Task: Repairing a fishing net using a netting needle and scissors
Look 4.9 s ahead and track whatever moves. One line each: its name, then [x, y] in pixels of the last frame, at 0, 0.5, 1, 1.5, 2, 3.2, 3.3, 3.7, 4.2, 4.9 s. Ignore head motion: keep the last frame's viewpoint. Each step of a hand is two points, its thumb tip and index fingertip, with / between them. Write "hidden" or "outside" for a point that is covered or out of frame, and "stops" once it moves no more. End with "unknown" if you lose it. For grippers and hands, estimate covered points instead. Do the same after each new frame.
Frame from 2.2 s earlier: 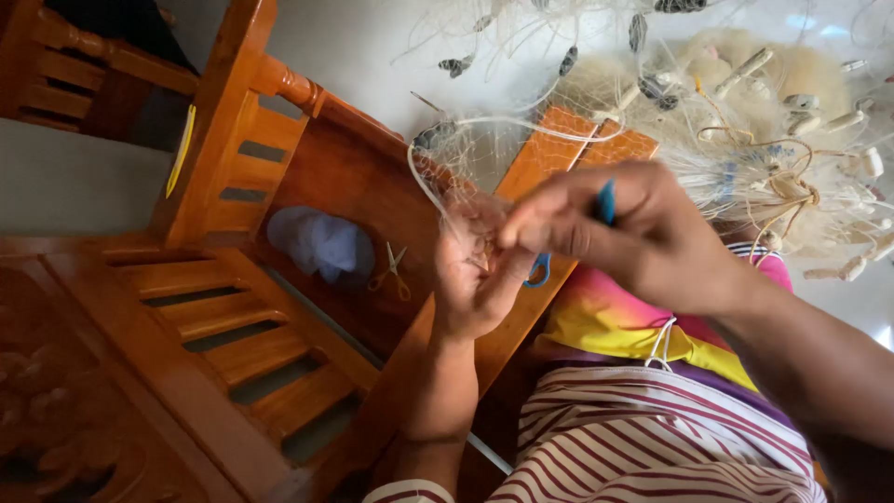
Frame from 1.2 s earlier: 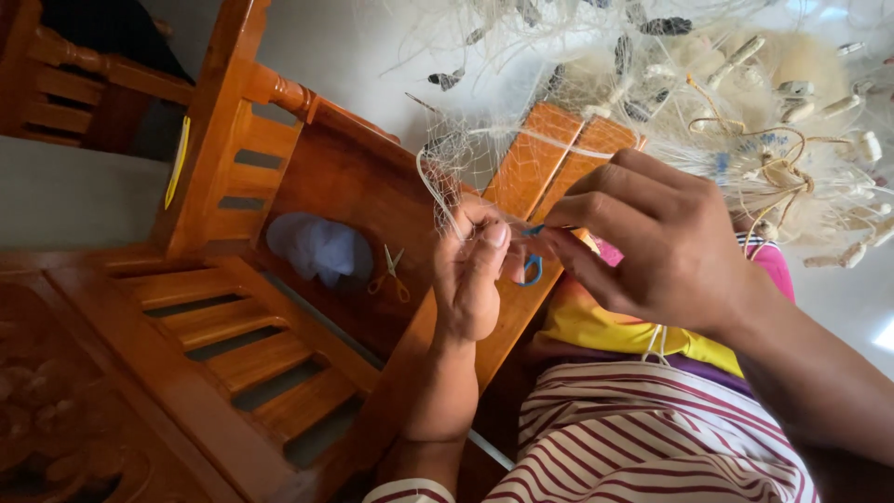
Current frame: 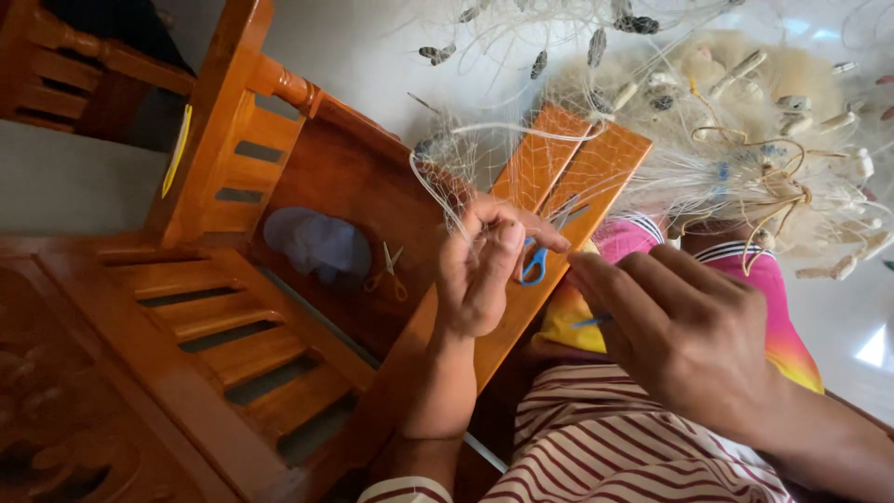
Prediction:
blue netting needle: [590, 321] [572, 375] [674, 260] [655, 256] [675, 251] [589, 283] [588, 276] [562, 276] [546, 276] [532, 274]
blue-handled scissors: [546, 235] [546, 235] [546, 235] [546, 235] [546, 235] [546, 235] [546, 235] [546, 235] [546, 235] [602, 226]
white nylon fishing net: [489, 170] [496, 163] [524, 158] [529, 160] [562, 157] [533, 155] [532, 154] [523, 152] [502, 161] [506, 155]
left hand: [515, 233]/[523, 233] [530, 235]/[519, 228] [546, 258]/[528, 224] [556, 243]/[538, 203] [556, 236]/[566, 232] [536, 205]/[542, 222] [521, 198]/[531, 220] [505, 204]/[515, 223] [506, 223]/[520, 234] [530, 235]/[541, 235]
right hand: [589, 281]/[583, 251] [556, 348]/[550, 303] [620, 244]/[627, 228] [598, 254]/[597, 238] [614, 251]/[620, 241] [581, 307]/[592, 298] [587, 291]/[584, 288] [584, 295]/[569, 279] [563, 238]/[597, 236] [605, 232]/[604, 219]

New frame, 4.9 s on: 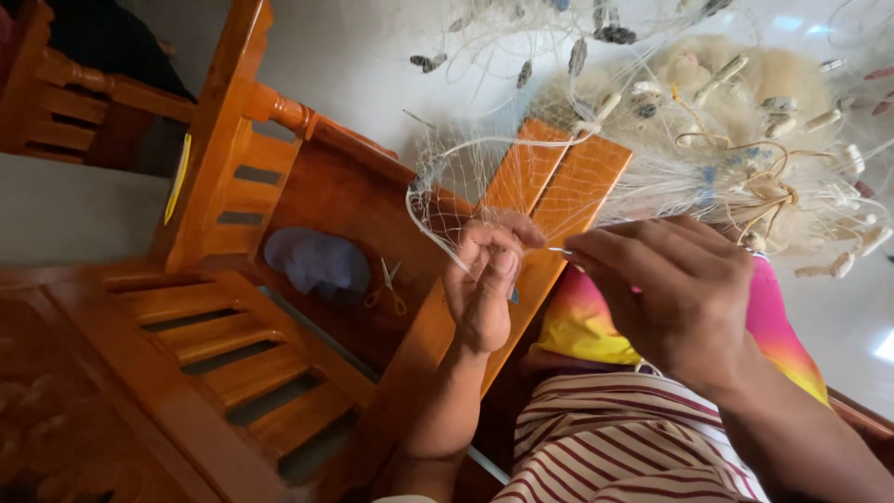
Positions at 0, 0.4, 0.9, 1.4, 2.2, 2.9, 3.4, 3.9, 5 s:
blue-handled scissors: [566, 253] [551, 241] [551, 240] [546, 236] [576, 283] [584, 259] [609, 289] [608, 284] [637, 243]
white nylon fishing net: [482, 182] [486, 185] [488, 191] [490, 187] [485, 177] [489, 183] [490, 193] [480, 200] [487, 183]
left hand: [509, 258]/[520, 256] [520, 265]/[529, 261] [522, 266]/[531, 262] [519, 262]/[525, 256] [513, 260]/[523, 253] [506, 252]/[513, 252] [545, 266]/[524, 254] [544, 270]/[528, 266] [537, 254]/[514, 245]
right hand: [579, 253]/[577, 241] [572, 248]/[557, 221] [573, 258]/[554, 223] [580, 236]/[554, 215] [550, 279]/[538, 274] [583, 281]/[581, 263] [581, 287]/[573, 273] [579, 276]/[564, 263] [588, 258]/[593, 245]

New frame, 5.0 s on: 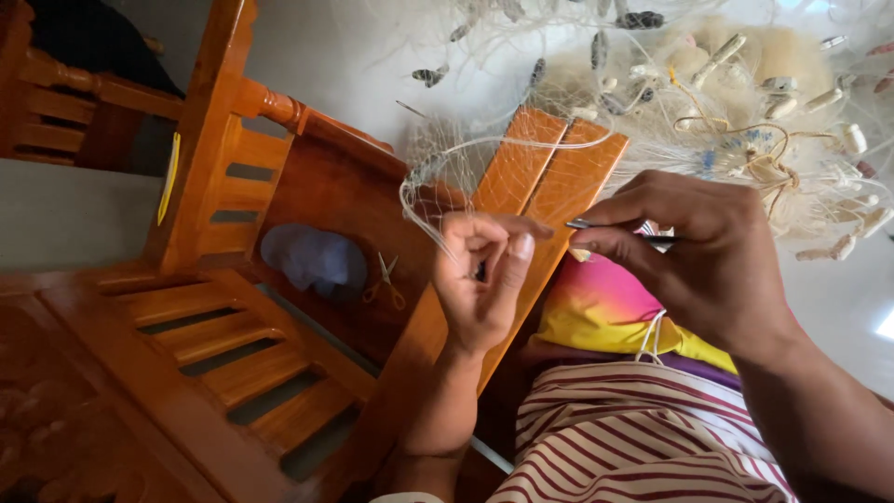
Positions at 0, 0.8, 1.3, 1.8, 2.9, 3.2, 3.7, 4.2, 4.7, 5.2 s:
blue netting needle: hidden [514, 307] hidden hidden [485, 296] [492, 293] [606, 308] [542, 227] [543, 223] hidden
blue-handled scissors: [629, 233] [610, 246] [531, 234] [511, 222] [514, 239] stops
white nylon fishing net: [475, 176] [493, 170] [456, 189] [457, 189] [453, 175] [456, 170] [434, 168] [447, 165] [457, 165] [455, 166]
left hand: [528, 247]/[505, 239] [535, 233]/[535, 202] [510, 245]/[501, 229] [512, 244]/[505, 228] [456, 224]/[460, 215] [465, 219]/[468, 207] [456, 230]/[455, 216] [505, 235]/[479, 219] [533, 232]/[510, 228] [468, 239]/[478, 235]
right hand: [580, 250]/[584, 236] [590, 242]/[585, 228] [542, 242]/[545, 222] [530, 226]/[515, 205] [536, 216]/[560, 168] [492, 316]/[513, 289] [673, 376]/[609, 351] [554, 242]/[538, 198] [543, 237]/[547, 204] [516, 491]/[482, 473]

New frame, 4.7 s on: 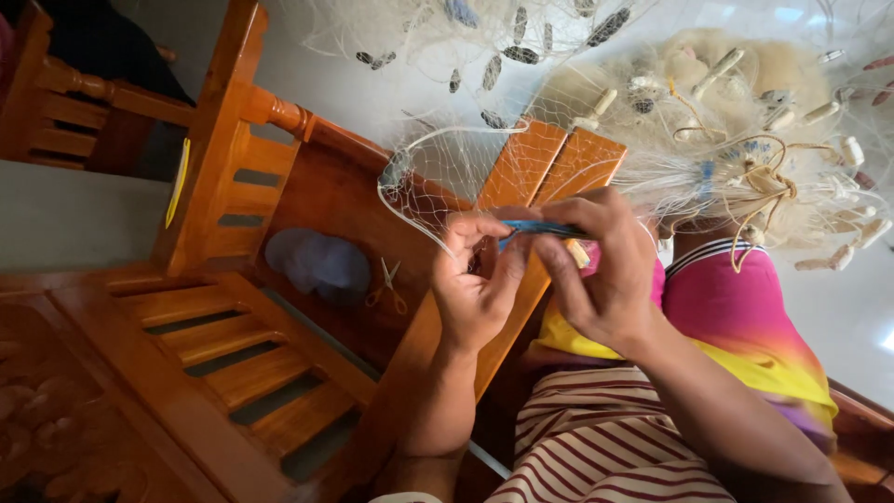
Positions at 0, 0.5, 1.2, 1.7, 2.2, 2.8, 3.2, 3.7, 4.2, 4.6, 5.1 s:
blue netting needle: [545, 228] hidden hidden [543, 221] [546, 234] [549, 223] [533, 186] [531, 362] [494, 393] [499, 241] [567, 139]
white nylon fishing net: [461, 170] [459, 172] [483, 168] [471, 174] [475, 174] [485, 175] [438, 181] [480, 167] [481, 168] [483, 150] [453, 192]
left hand: [535, 236]/[513, 232] [471, 242]/[481, 239] [526, 259]/[495, 220] [481, 234]/[479, 228] [492, 243]/[488, 229] [500, 240]/[492, 231] [519, 251]/[493, 223] [500, 242]/[488, 216] [493, 238]/[490, 221] [496, 248]/[495, 228] [492, 253]/[494, 232]
right hand: [545, 241]/[549, 208] [516, 492]/[483, 474] outside/[432, 498] [558, 242]/[550, 220] [522, 261]/[520, 227] [572, 231]/[590, 205] [518, 207]/[494, 211] [544, 346]/[509, 330] [472, 364]/[462, 334] [469, 260]/[430, 237] [496, 149]/[458, 164]

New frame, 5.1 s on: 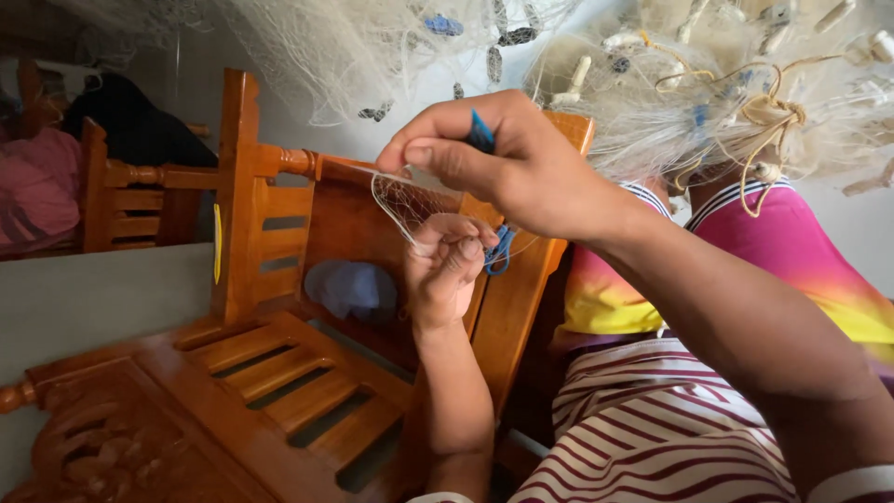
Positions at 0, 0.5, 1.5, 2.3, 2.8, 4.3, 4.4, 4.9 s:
blue netting needle: [481, 134] [555, 417] hidden [552, 287] hidden [502, 231] [511, 300] [543, 211]
white nylon fishing net: [422, 198] [445, 170] [445, 180] [447, 180] [431, 185] stops
left hand: [470, 248]/[469, 228] [480, 254]/[479, 238] [488, 249]/[486, 239] [490, 252]/[485, 248] [481, 254]/[477, 245] [466, 247]/[478, 238] [480, 244]/[488, 242] [493, 246]/[482, 222]
right hand: [416, 157]/[390, 177] [525, 399]/[497, 352] [566, 280]/[567, 269] [573, 298]/[539, 280] [539, 348]/[500, 323] [483, 260]/[478, 279] [540, 396]/[510, 415] [552, 222]/[542, 213]

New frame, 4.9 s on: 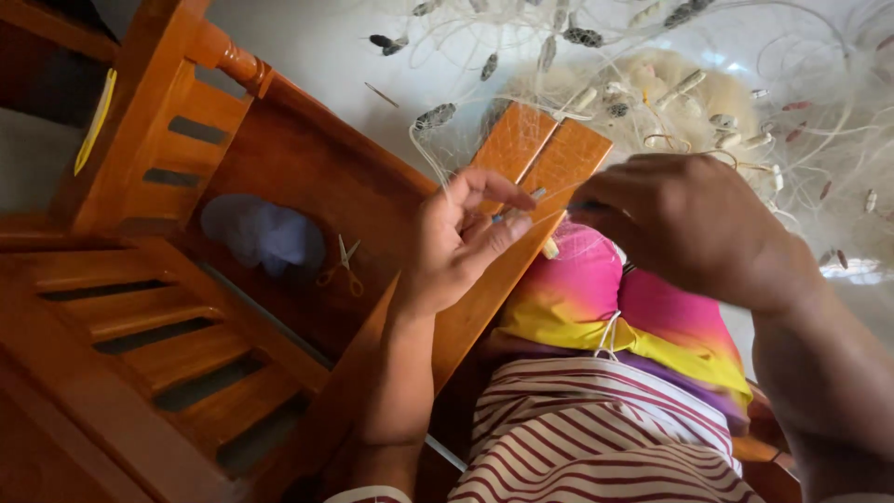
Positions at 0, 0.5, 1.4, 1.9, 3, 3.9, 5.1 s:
blue netting needle: [584, 207] [636, 169] [623, 139] hidden hidden [734, 182] [749, 130]
white nylon fishing net: [478, 140] [480, 142] [486, 148] [492, 142] [498, 139] [487, 134] [504, 149]
left hand: [525, 228]/[517, 199] [528, 222]/[523, 192] [516, 231]/[515, 222] [530, 223]/[527, 221] [513, 256]/[534, 242] [510, 225]/[512, 222] [512, 228]/[514, 225]
right hand: [591, 221]/[581, 208] [614, 197]/[593, 201] [607, 136]/[572, 128] [556, 142]/[553, 141] [439, 469]/[418, 465] [764, 178]/[864, 97] [824, 118]/[843, 109]

